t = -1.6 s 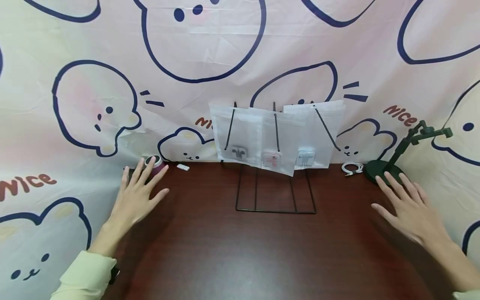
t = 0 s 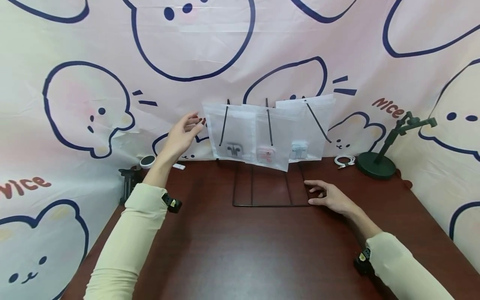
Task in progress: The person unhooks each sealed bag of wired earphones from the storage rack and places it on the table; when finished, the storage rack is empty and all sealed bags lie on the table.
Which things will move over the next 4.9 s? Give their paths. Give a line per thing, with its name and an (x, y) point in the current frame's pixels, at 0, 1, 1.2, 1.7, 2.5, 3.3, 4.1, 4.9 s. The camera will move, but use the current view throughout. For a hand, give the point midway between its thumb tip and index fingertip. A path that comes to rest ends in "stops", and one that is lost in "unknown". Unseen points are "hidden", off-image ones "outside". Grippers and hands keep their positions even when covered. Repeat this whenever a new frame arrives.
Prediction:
sealed bag with black earphones: (231, 133) (227, 141) (226, 143) (222, 154) (216, 174) (200, 194) (204, 196) (209, 200)
left hand: (195, 119) (200, 117) (199, 119) (198, 127) (189, 147) (173, 161) (179, 164) (188, 171)

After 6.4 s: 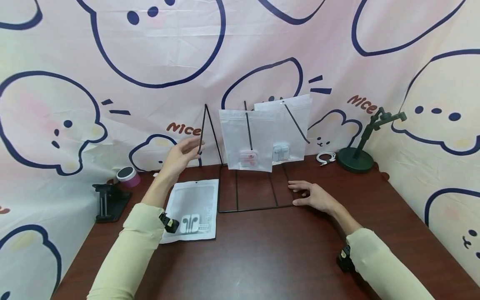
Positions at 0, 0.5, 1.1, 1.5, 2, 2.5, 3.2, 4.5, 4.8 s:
sealed bag with pink earphones: (248, 140) (248, 140) (248, 143) (248, 148) (249, 162) (249, 174) (247, 189) (111, 226) (105, 223)
left hand: (196, 142) (211, 122) (219, 120) (221, 129) (220, 140) (219, 152) (212, 165) (80, 184) (77, 186)

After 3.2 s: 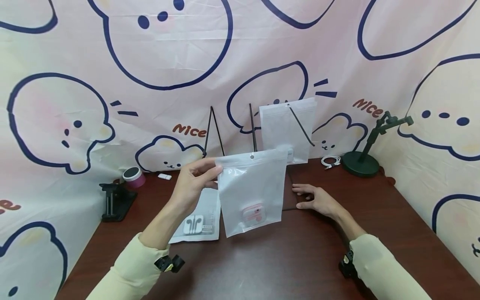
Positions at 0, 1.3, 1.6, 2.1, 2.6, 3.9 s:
sealed bag with pink earphones: (252, 191) (118, 224) (111, 222) (123, 215) (135, 210) (147, 225)
left hand: (218, 166) (89, 182) (85, 184) (92, 176) (104, 173) (135, 190)

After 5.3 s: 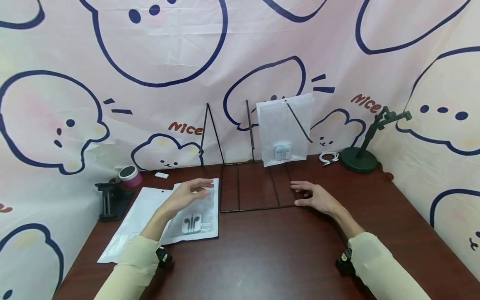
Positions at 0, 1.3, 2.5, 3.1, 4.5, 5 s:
sealed bag with light blue earphones: (284, 130) (284, 130) (284, 130) (286, 131) (298, 157) (306, 173)
left hand: (206, 187) (217, 198) stops
right hand: (288, 193) (287, 193) (313, 118) (305, 110) (318, 132) (328, 145)

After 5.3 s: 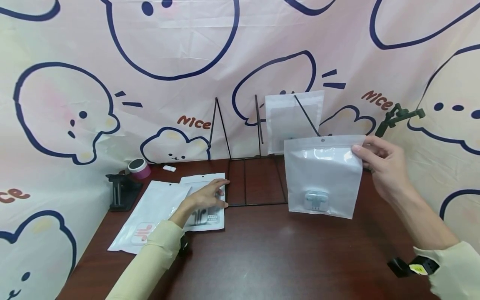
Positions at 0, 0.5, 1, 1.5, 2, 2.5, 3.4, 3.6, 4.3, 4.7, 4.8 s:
sealed bag with light blue earphones: (323, 176) (349, 187) (351, 189) (345, 193) (337, 192) (328, 192) (334, 199) stops
right hand: (348, 145) (369, 148) (368, 155) (361, 157) (350, 159) (341, 163) (340, 164) (343, 163) (338, 152) (330, 130) (329, 127)

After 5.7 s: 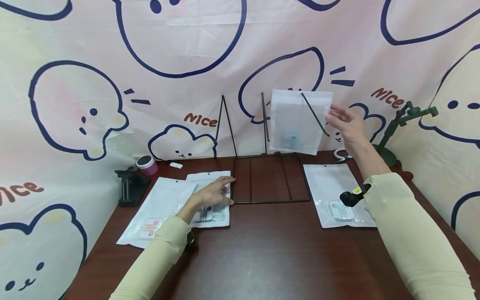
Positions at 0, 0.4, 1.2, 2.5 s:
sealed bag with teal green earphones: (299, 122) (304, 125) (311, 140) (336, 171)
right hand: (323, 109) (321, 106) (332, 114) (359, 140)

